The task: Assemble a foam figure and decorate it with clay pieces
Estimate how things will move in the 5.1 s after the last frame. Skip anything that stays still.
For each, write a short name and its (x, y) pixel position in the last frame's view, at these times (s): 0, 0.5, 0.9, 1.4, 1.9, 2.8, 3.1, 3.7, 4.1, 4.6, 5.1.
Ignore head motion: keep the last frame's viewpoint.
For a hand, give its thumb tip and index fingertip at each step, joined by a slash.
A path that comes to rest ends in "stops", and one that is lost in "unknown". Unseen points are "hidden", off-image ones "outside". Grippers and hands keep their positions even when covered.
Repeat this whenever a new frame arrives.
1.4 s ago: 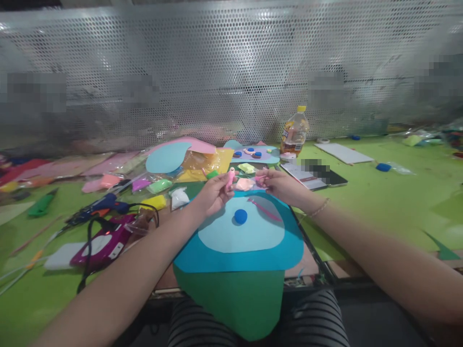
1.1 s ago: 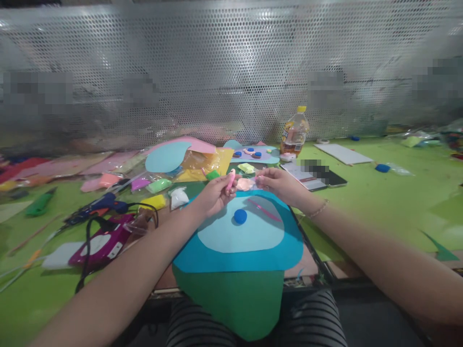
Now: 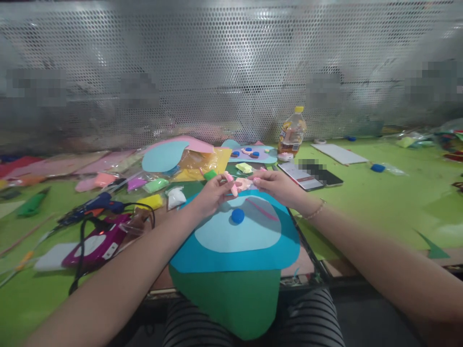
right hand: (252, 181)/(249, 182) (249, 185)/(251, 188) (249, 181)/(257, 188) (255, 173)/(255, 181) (253, 178)/(252, 182) (253, 180)/(249, 178) (253, 180)/(256, 187) (252, 183)/(252, 185) (252, 186)/(257, 190) (252, 185)/(258, 190) (253, 182)/(251, 187)

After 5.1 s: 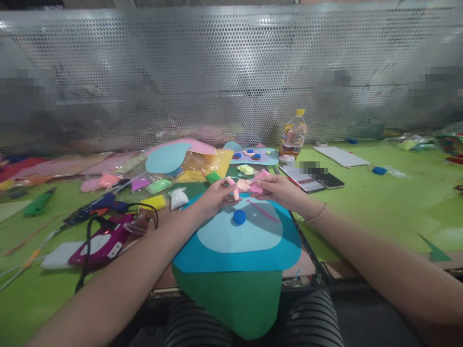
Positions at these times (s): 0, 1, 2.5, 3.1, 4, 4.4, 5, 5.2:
pink clay strip: (234, 188) (235, 188) (244, 192) stops
left hand: (240, 184)/(235, 188) (241, 184)/(234, 187) (246, 187)/(244, 195) (245, 189)/(244, 192) stops
right hand: (255, 183)/(254, 189) (251, 191)/(245, 185) (250, 192)/(250, 191) (250, 193)/(249, 192) (252, 188)/(253, 187) stops

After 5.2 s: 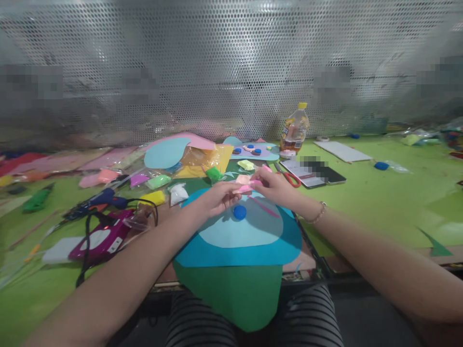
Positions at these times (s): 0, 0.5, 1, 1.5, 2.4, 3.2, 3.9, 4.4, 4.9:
right hand: (253, 185)/(253, 185) (248, 193)/(239, 189) (251, 185)/(246, 186) (251, 186)/(246, 185) (253, 184)/(249, 184) (255, 178)/(253, 179) (252, 188)/(251, 187) (252, 189)/(252, 184) (254, 186)/(255, 186)

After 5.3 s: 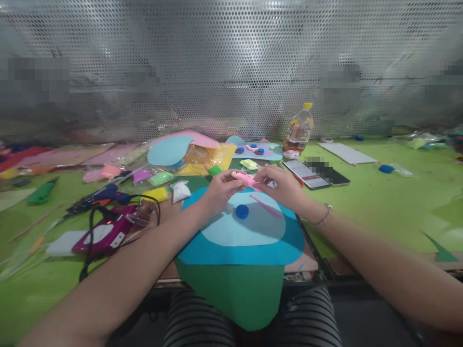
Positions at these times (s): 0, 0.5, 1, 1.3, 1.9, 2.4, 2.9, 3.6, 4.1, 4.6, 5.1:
left hand: (247, 183)/(245, 176) (253, 184)/(248, 177) (249, 181)/(246, 173) (250, 181)/(247, 172) (249, 180)/(242, 171) (250, 182)/(243, 167) (244, 173)/(243, 166) (250, 182)/(241, 165) (248, 175)/(240, 167) (248, 177)/(239, 170) (248, 181)/(238, 167)
right hand: (255, 185)/(257, 186) (250, 185)/(253, 185) (251, 183)/(257, 181) (246, 186)/(252, 191) (245, 188)/(252, 195) (245, 186)/(250, 196) (245, 186)/(251, 196) (246, 188)/(253, 195) (247, 188)/(251, 195) (250, 185)/(252, 184) (246, 187)/(249, 185)

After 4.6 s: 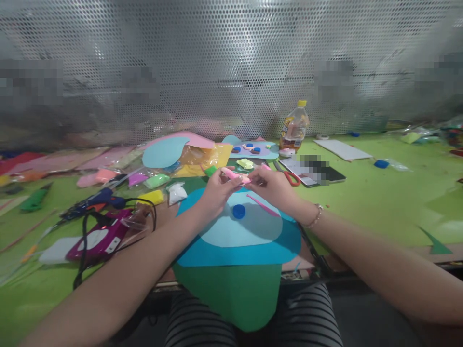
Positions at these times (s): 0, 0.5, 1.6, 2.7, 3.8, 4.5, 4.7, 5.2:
pink clay strip: (236, 176) (236, 177) (239, 180) (239, 180) (240, 182) (247, 180) (247, 182) (243, 188)
left hand: (243, 178)/(234, 170) (244, 181)/(233, 168) (236, 172)/(231, 174) (244, 180)/(235, 174) (246, 186)/(245, 181) (245, 183)/(245, 181) (247, 185)/(247, 182) (248, 183)/(250, 186)
right hand: (245, 185)/(248, 184) (242, 187)/(245, 185) (244, 187)/(244, 184) (246, 187)/(243, 183) (249, 182)/(246, 178) (259, 167)/(248, 168) (255, 173)/(248, 174) (250, 178)/(254, 182)

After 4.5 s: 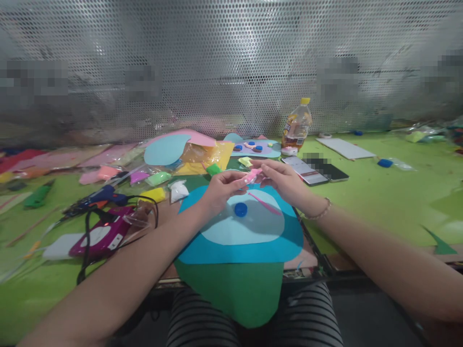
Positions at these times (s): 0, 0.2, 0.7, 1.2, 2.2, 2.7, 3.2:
pink clay strip: (250, 177) (250, 180) (245, 186) (244, 184) (245, 177) (248, 161) hidden
left hand: (248, 181)/(247, 179) (250, 182)/(249, 180) (250, 181)/(252, 184) (248, 179)/(245, 183) (247, 176)/(241, 172) (249, 160)/(260, 154) (212, 162)/(234, 150)
right hand: (262, 165)/(250, 165) (258, 171)/(251, 172) (253, 176)/(257, 180) (250, 178)/(246, 176) (253, 175)/(246, 159) (257, 145)/(244, 137) (235, 164)/(221, 150)

